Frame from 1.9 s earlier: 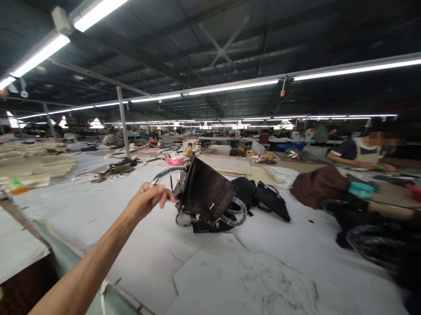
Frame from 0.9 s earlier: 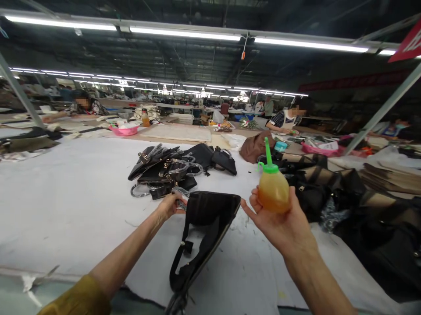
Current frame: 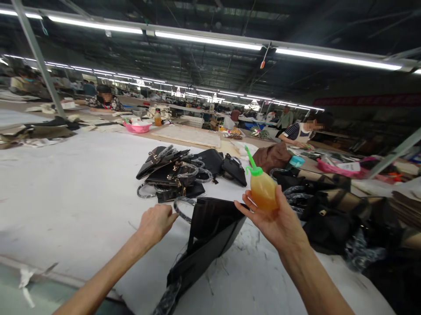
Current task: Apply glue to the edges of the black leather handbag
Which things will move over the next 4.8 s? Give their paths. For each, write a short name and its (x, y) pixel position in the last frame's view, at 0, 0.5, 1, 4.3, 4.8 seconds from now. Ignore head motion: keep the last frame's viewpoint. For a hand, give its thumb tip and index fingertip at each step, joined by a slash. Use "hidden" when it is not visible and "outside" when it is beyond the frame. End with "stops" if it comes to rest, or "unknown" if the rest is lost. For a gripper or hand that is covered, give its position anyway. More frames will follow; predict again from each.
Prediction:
black leather handbag: (207, 238) (212, 244) (195, 238) (193, 229) (205, 229)
yellow glue bottle with green nozzle: (264, 191) (268, 196) (266, 196) outside (286, 278)
left hand: (181, 213)/(173, 218) (230, 232)/(232, 235) (143, 221)/(137, 228) (203, 195)/(202, 197) (208, 203)/(204, 205)
right hand: (275, 183)/(258, 184) (282, 190)/(263, 188) (279, 190)/(264, 186) outside/(300, 314) (302, 276)/(281, 274)

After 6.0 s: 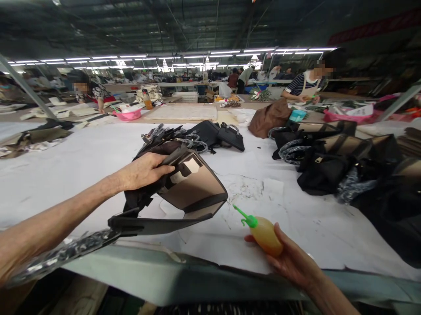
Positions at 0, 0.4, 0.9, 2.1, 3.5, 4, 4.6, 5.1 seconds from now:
black leather handbag: (176, 191) (181, 197) (180, 193) (185, 207) (190, 207) stops
yellow glue bottle with green nozzle: (266, 236) (282, 219) (267, 213) (279, 181) (276, 174) (270, 176) (271, 181) (274, 182)
left hand: (176, 169)/(174, 174) (180, 175)/(178, 181) (189, 176)/(191, 180) (196, 174)/(199, 175) (201, 170)/(206, 171) (201, 171)/(206, 172) (201, 171)/(205, 172) (203, 174)/(207, 175)
right hand: (269, 225)/(254, 226) (286, 215)/(273, 215) (273, 206)/(260, 210) (284, 190)/(282, 167) (277, 184)/(274, 161) (277, 185)/(265, 165) (278, 188)/(266, 168) (273, 187)/(270, 171)

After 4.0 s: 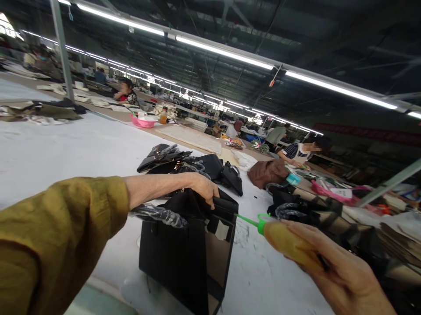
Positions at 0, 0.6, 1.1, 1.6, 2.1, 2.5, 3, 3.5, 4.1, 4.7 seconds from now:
black leather handbag: (189, 248) (190, 248) (191, 247) (192, 248) (194, 248) (196, 250) (193, 248) (186, 258) (174, 284) (169, 294)
yellow glue bottle with green nozzle: (289, 242) (289, 248) (293, 251) (289, 270) (282, 300) outside (276, 309) (262, 284) (256, 291) (257, 313)
left hand: (211, 209)/(213, 211) (211, 209)/(212, 211) (213, 213)/(214, 214) (214, 216)/(215, 217) (214, 219)/(216, 222) (214, 224)/(219, 228) (210, 227)/(210, 227) (195, 239)/(195, 238) (170, 268)/(192, 256) (172, 273)/(187, 265)
right hand: (296, 256)/(285, 229) (295, 258)/(286, 233) (294, 257)/(287, 236) (291, 278)/(281, 257) (287, 308)/(276, 286) outside/(271, 307) outside/(273, 293) (261, 289)/(262, 271) (254, 299)/(254, 279) outside/(253, 298)

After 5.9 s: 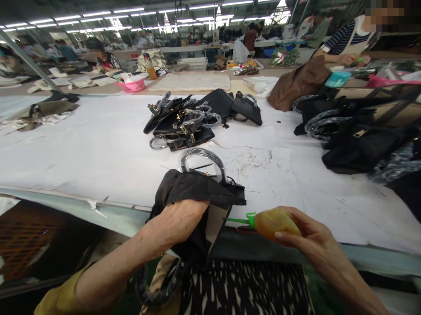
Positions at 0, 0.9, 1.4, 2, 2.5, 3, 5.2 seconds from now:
black leather handbag: (196, 214) (199, 210) (198, 207) (198, 207) (198, 206) (199, 206) (227, 172)
yellow glue bottle with green nozzle: (275, 225) (274, 258) (281, 264) (280, 268) (281, 276) (281, 268) (412, 154)
left hand: (193, 209)/(206, 201) (200, 200)/(215, 190) (203, 196)/(215, 186) (203, 195)/(217, 186) (203, 195)/(217, 186) (201, 194)/(217, 185) (240, 184)/(244, 181)
right hand: (274, 230)/(270, 217) (274, 269)/(267, 242) (284, 270)/(275, 244) (281, 263)/(269, 248) (281, 272)/(272, 251) (280, 281)/(275, 249) outside/(404, 134)

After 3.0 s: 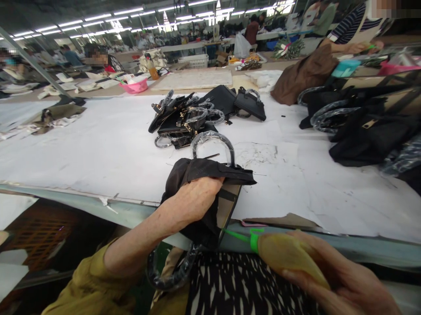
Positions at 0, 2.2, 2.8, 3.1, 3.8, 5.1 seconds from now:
black leather handbag: (206, 199) (232, 167) (223, 157) (219, 161) (218, 167) (222, 179)
yellow glue bottle with green nozzle: (288, 257) outside (280, 91) (287, 96) (288, 95) (278, 123)
left hand: (207, 188)/(223, 180) (246, 178)/(250, 175) unknown
right hand: (287, 269)/(282, 239) outside/(415, 119) (297, 74)/(274, 83) (308, 78)/(286, 82) (313, 72)/(287, 83) (302, 97)/(272, 104)

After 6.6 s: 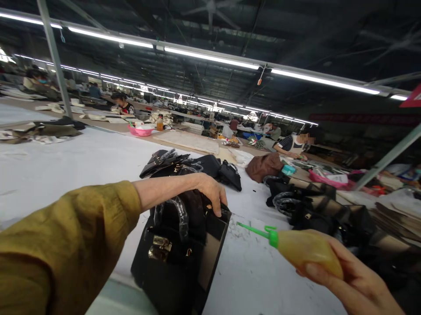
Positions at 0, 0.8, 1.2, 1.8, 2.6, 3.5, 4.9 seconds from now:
black leather handbag: (181, 258) (180, 257) (180, 257) (181, 256) (180, 260) (187, 243) (186, 242)
yellow glue bottle with green nozzle: (304, 251) (278, 236) (271, 246) (270, 248) (265, 302) outside (235, 261)
left hand: (219, 218)/(221, 219) (219, 222)/(220, 222) (217, 220)/(220, 220) (218, 221)/(220, 222) (219, 221)/(220, 223) (219, 213)/(219, 213) (205, 232)/(213, 228)
right hand: (312, 270)/(306, 235) (281, 244)/(277, 225) (285, 256)/(272, 233) (275, 253)/(268, 238) outside/(266, 283) outside/(259, 303) (242, 268)/(233, 256)

